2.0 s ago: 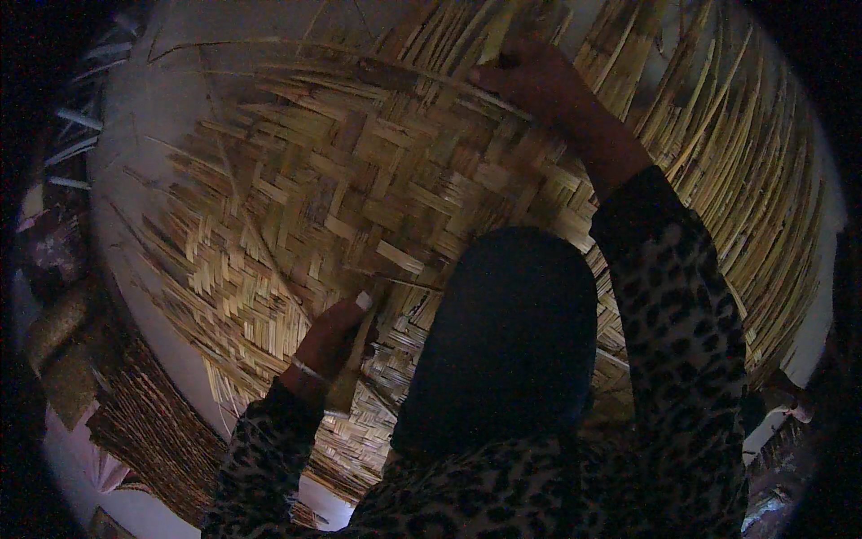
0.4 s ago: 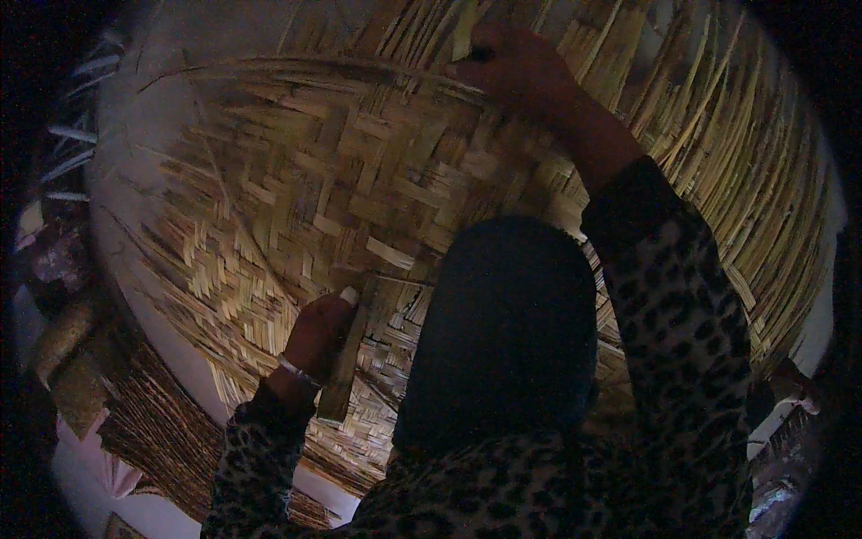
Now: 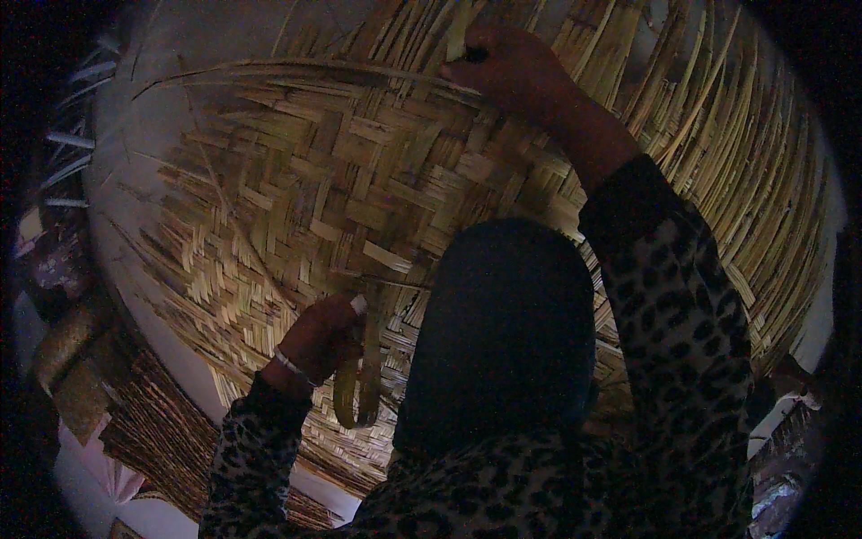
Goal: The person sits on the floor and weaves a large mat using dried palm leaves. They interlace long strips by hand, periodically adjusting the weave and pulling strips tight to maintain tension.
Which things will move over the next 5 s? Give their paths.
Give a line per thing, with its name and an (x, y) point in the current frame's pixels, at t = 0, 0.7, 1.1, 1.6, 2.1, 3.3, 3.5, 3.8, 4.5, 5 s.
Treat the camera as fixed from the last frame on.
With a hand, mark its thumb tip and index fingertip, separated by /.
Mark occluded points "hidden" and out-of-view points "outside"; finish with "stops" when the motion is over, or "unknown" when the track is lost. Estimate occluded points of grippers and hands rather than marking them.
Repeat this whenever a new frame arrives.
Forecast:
wide flat palm leaf strip: (368, 353) (375, 348) (379, 348) (368, 359) (356, 370) (368, 341) (364, 345) (365, 343) (368, 342) (353, 345)
left hand: (357, 300)/(354, 309) (365, 298)/(365, 307) (366, 298)/(376, 309) (377, 328)/(376, 325) (355, 319)/(376, 319) (350, 307)/(371, 298) (345, 315)/(370, 309) (348, 307)/(372, 304) (360, 305)/(369, 302) (365, 304)/(359, 290)
right hand: (443, 72)/(470, 56) (442, 72)/(460, 56) (438, 76)/(472, 64) (458, 68)/(483, 49) (357, 325)/(367, 294) (371, 345)/(381, 326) (369, 347)/(381, 327) (366, 342)/(374, 331) (369, 341)/(372, 325) (367, 335)/(371, 322)

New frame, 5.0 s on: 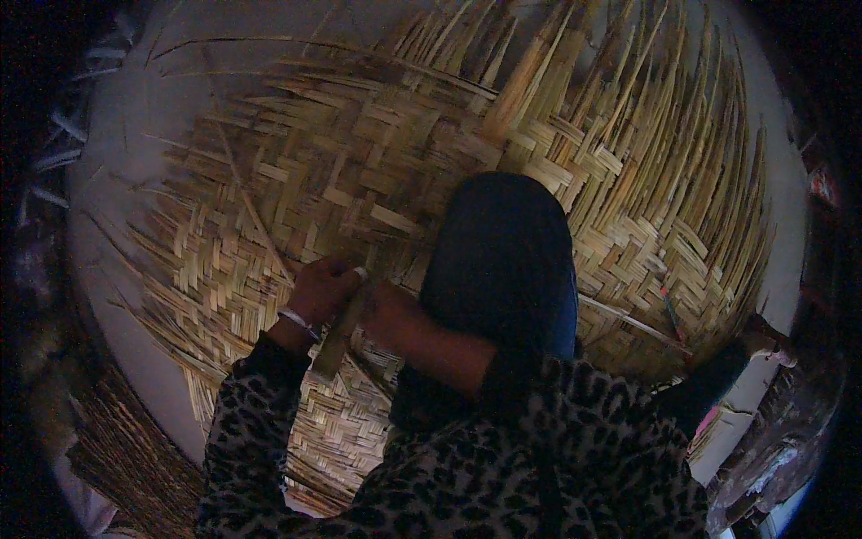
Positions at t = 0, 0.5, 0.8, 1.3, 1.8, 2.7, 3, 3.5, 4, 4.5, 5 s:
wide flat palm leaf strip: (347, 321) (349, 322) (355, 318) (357, 323) (355, 339) (353, 337) (354, 332) (356, 319) stops
left hand: (362, 276)/(354, 268) (356, 265)/(365, 274) (357, 256)/(369, 262) (360, 280)/(361, 267) (361, 274)/(350, 250) (364, 275)/(356, 276) (364, 270)/(355, 267) (367, 257)/(361, 249) (367, 262)/(361, 254) (367, 262)/(360, 257) (366, 275)/(358, 260)
right hand: (362, 310)/(364, 300) (357, 305)/(352, 300) (352, 296)/(356, 288) (364, 321)/(366, 313) (472, 89)/(467, 78) (467, 92)/(453, 77) (473, 76)/(460, 60) (505, 62)/(509, 50) (498, 35)/(507, 28) (442, 60)/(447, 62) (451, 68)/(464, 71)

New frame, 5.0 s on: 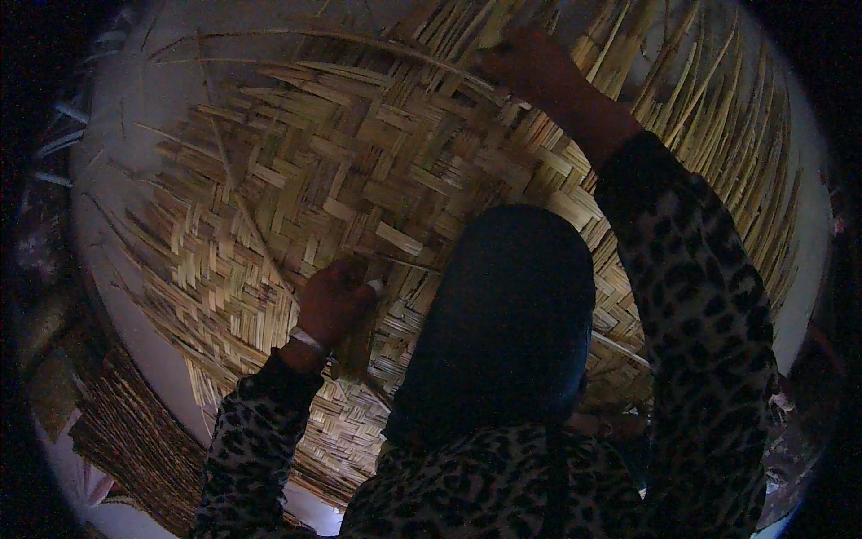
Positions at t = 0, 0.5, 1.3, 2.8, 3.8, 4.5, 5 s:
wide flat palm leaf strip: (361, 340) (357, 339) (357, 319) (538, 21) (533, 12) outside outside
left hand: (370, 290)/(361, 271) (371, 291)/(359, 282) (371, 279)/(365, 277) (373, 272)/(368, 269) (352, 200)/(349, 194) (528, 22)/(527, 19) (509, 18)/(492, 4)
right hand: (480, 63)/(495, 66) (485, 42)/(498, 46) (511, 18)/(523, 12) (494, 47)/(504, 51) (498, 51)/(497, 48) (504, 52)/(493, 44) (496, 52)/(494, 48)

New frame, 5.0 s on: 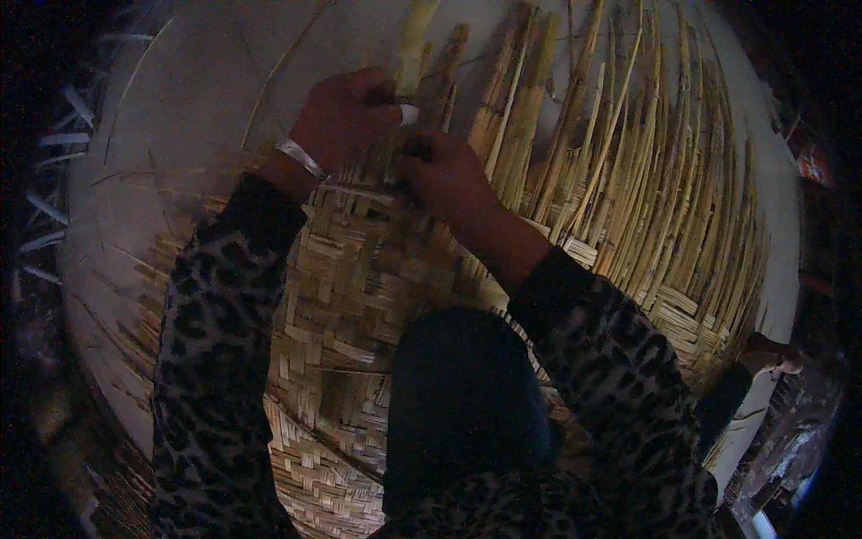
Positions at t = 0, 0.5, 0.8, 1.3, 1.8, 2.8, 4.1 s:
wide flat palm leaf strip: (407, 78) (395, 96) (408, 91) (412, 92) (414, 94) (399, 109) (413, 117)
left hand: (404, 115)/(390, 100) (390, 153)/(386, 134) (398, 140)/(393, 133) (396, 146)/(390, 139) (394, 155)/(399, 145) (389, 150)/(382, 142) (337, 386)/(333, 371)
right hand: (398, 157)/(399, 148) (396, 165)/(401, 152) (407, 132)/(413, 114) (404, 125)/(414, 116) (407, 133)/(408, 124) (394, 166)/(395, 149) (400, 169)/(408, 147)

